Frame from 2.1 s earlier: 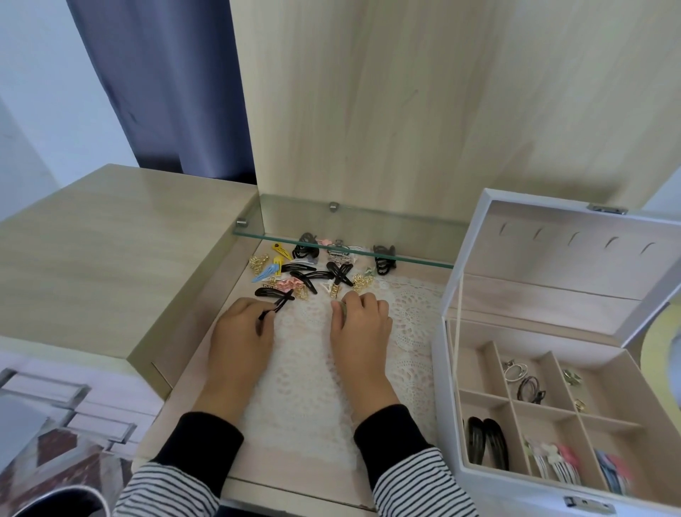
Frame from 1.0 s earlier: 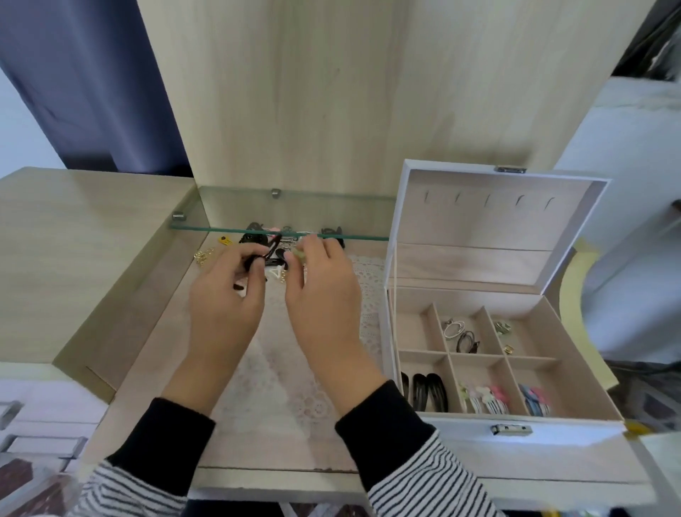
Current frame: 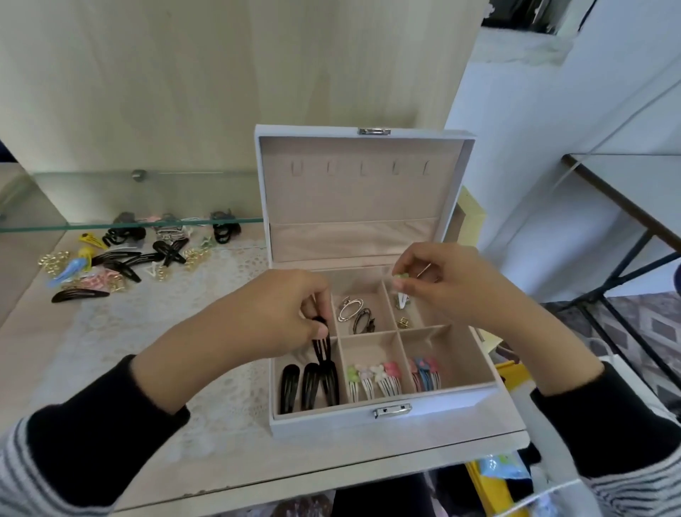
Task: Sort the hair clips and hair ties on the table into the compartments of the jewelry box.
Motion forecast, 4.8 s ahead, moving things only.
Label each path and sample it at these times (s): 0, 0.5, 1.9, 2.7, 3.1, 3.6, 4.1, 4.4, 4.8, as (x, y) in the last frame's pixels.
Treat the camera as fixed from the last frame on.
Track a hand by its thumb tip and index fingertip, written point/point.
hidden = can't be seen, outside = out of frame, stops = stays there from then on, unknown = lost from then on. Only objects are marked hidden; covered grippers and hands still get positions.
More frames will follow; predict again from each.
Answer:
black snap hair clip: (321, 341) (322, 380) (314, 386) hidden hidden hidden hidden hidden hidden
green-tipped snap hair clip: (402, 291) (437, 346) (447, 370) stops
small gold claw clip: (116, 284) (116, 284) (116, 284) (116, 284) (116, 284) (116, 284) (116, 284) (110, 296) (105, 294)
left hand: (327, 329)/(330, 322) (329, 355)/(336, 352) (311, 355)/(321, 349) (321, 299)/(318, 262) (211, 281)/(206, 244) (103, 298)/(106, 279) (102, 305)/(107, 286) (100, 308)/(101, 297) (100, 300)/(103, 301)
right hand: (392, 281)/(396, 280) (420, 331)/(420, 331) (449, 324)/(431, 327) (372, 286)/(375, 252) (263, 280)/(271, 244) (141, 292)/(153, 260) (160, 283)/(163, 259) (167, 286)/(167, 273) (163, 288)/(162, 277)

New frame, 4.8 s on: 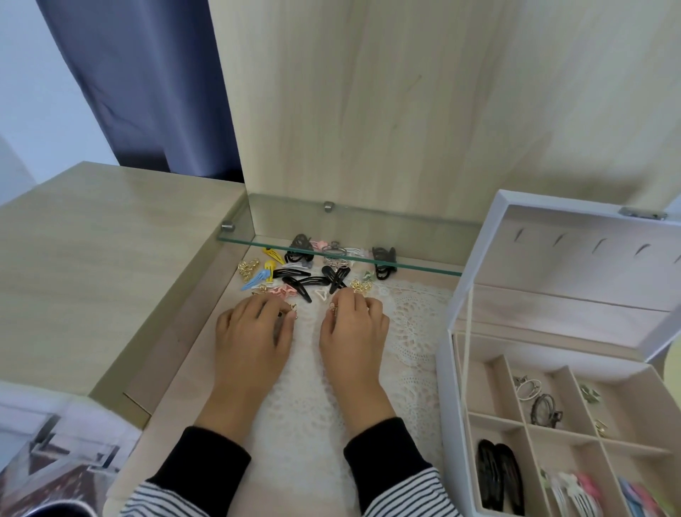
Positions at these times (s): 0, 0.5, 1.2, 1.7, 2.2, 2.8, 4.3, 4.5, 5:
small gold claw clip: (288, 309) (353, 308) (506, 306) (599, 369) hidden hidden hidden hidden hidden
small gold claw clip: (332, 307) (339, 305) (568, 307) (632, 387) (627, 424) (622, 423) hidden hidden hidden
left hand: (287, 315)/(284, 315) (312, 303)/(312, 306) (522, 320)/(507, 308) (612, 373)/(612, 365) (600, 375)/(599, 377) (608, 390)/(613, 391) (608, 383)/(607, 380) (605, 389)/(591, 388) (603, 375)/(596, 354)
right hand: (332, 315)/(334, 304) (343, 314)/(341, 297) (573, 311)/(575, 301) (650, 382)/(633, 379) (647, 413)/(627, 410) (636, 405)/(606, 393) (651, 432)/(653, 425) (660, 445)/(655, 432) (620, 374)/(610, 363)

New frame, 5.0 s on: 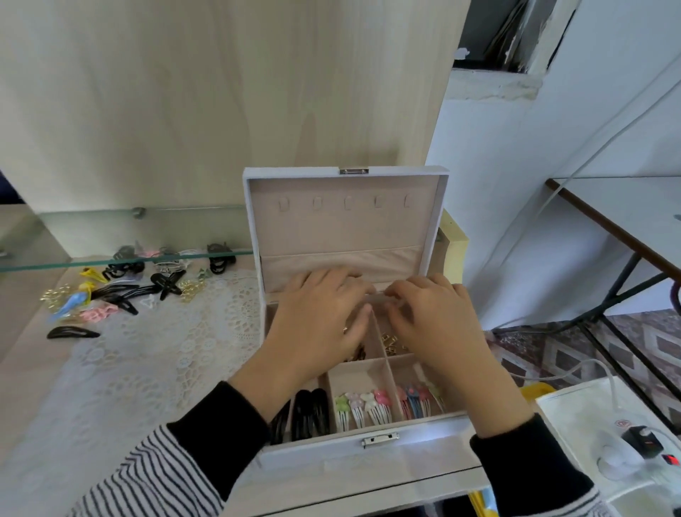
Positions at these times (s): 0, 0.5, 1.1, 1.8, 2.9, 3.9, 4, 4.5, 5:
black snap hair clip: (72, 333) (72, 333) (72, 333) (92, 342) (108, 347) (112, 310) (128, 298) (277, 316) (312, 365)
small white claw clip: (148, 302) (148, 302) (148, 302) hidden (138, 321) (113, 295) (134, 282) (341, 280) (388, 315)
left hand: (365, 305)/(369, 290) (254, 311)/(254, 273) (80, 340)/(66, 313) (76, 344)/(84, 337) (104, 348)/(84, 343) (109, 317)/(117, 306) (128, 303)/(136, 291) (283, 319)/(288, 314) (312, 354)/(323, 339)
right hand: (389, 301)/(387, 295) (276, 303)/(291, 281) (128, 327)/(145, 298) (148, 328)/(148, 291) (144, 329)/(145, 318) (130, 302)/(112, 277) (154, 289)/(133, 269) (347, 279)/(344, 278) (393, 312)/(390, 314)

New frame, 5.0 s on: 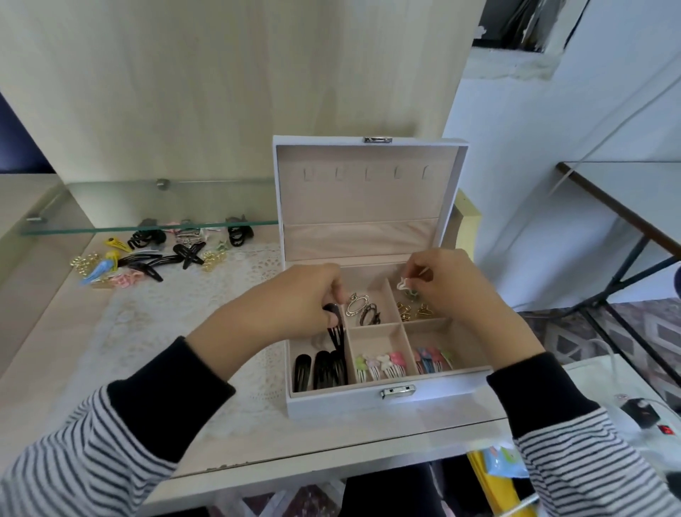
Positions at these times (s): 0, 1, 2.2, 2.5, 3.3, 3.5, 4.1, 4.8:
black snap hair clip: (335, 325) (332, 349) hidden hidden hidden hidden hidden hidden
small pink claw clip: (123, 279) (123, 279) (123, 279) (123, 279) hidden hidden (145, 284) (151, 288)
gold chain-link hair clip: (214, 258) (214, 258) (214, 258) (214, 258) (214, 258) (214, 259) (216, 260) (203, 280)
left hand: (335, 315)/(346, 302) (331, 341)/(342, 335) (341, 319)/(334, 290) (270, 295)/(265, 262) (138, 300)/(124, 277) (132, 293)/(123, 268) (135, 295)/(140, 286) (147, 297)/(143, 296)
right hand: (410, 281)/(407, 283) (400, 278)/(392, 282) (375, 268)/(380, 263) (301, 265)/(309, 240) (194, 296)/(213, 259) (193, 287)/(212, 247) (197, 290)/(207, 268) (198, 289)/(198, 279)

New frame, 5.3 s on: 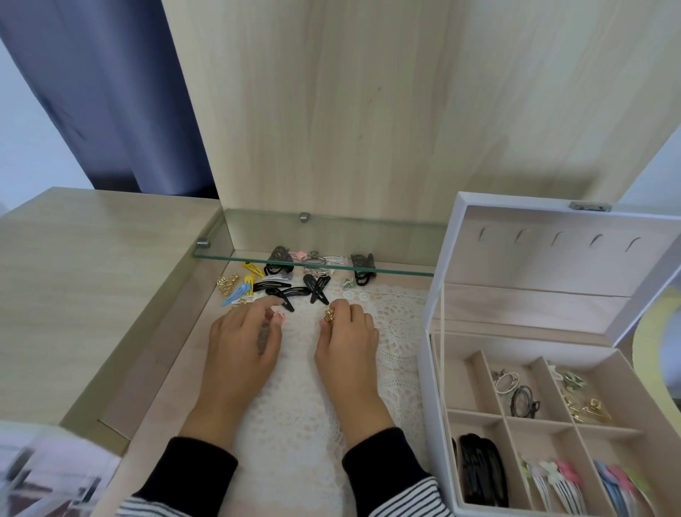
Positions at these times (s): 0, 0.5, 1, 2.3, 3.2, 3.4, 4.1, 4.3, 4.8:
small pink claw clip: (279, 318) (280, 322) (322, 306) (586, 393) hidden hidden hidden hidden hidden
gold chain-link hair clip: (329, 314) (339, 318) (355, 323) (616, 341) (612, 343) (611, 343) (561, 355) (536, 363) (514, 372)
left hand: (276, 317)/(281, 305) (288, 324)/(286, 313) (322, 311)/(319, 294) (582, 386)/(580, 383) (593, 387)/(590, 392) (592, 389)/(588, 395) (518, 384)/(494, 351) (497, 382)/(472, 344) (492, 386)/(466, 346)
right hand: (329, 324)/(329, 312) (331, 343)/(322, 318) (365, 324)/(353, 306) (622, 348)/(617, 337) (620, 351)/(613, 339) (621, 351)/(613, 338) (574, 351)/(572, 344) (550, 356)/(548, 352) (535, 359)/(532, 351)

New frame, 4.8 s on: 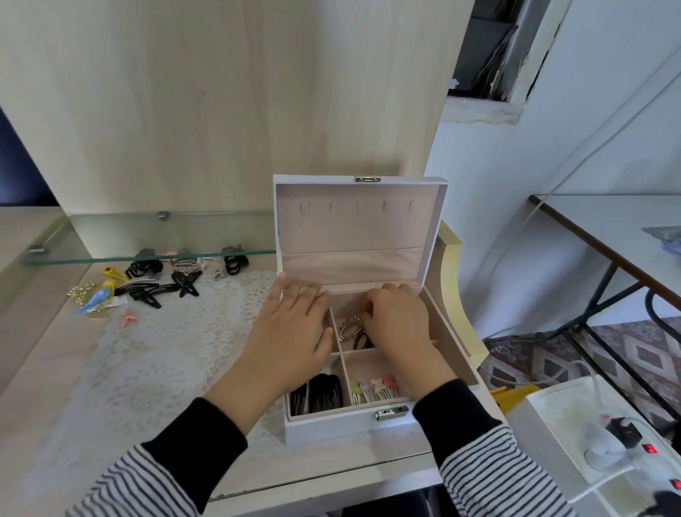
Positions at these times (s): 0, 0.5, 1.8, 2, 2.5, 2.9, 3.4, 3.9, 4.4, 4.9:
black snap hair clip: (146, 298) (146, 298) (146, 298) (146, 298) (142, 302) (145, 315) (142, 313) (148, 315) (153, 316) (154, 319)
black snap hair clip: (187, 284) (187, 284) (187, 284) (187, 284) (189, 285) (195, 301) (193, 301) (193, 302) (200, 305) (204, 300)
left hand: (327, 329)/(314, 305) (330, 328)/(323, 298) (140, 314)/(141, 297) (138, 311)/(140, 295) (134, 312)/(142, 304) (147, 310)/(135, 299) (153, 312)/(135, 304) (160, 314)/(137, 310) (145, 313)/(128, 316) (154, 316)/(134, 318)
right hand: (368, 305)/(368, 301) (368, 301)/(361, 297) (173, 313)/(197, 279) (173, 306)/(190, 278) (175, 308)/(185, 297) (179, 307)/(198, 293) (191, 310)/(197, 302) (190, 307)/(193, 304) (194, 310)/(199, 303) (199, 316)/(206, 290)

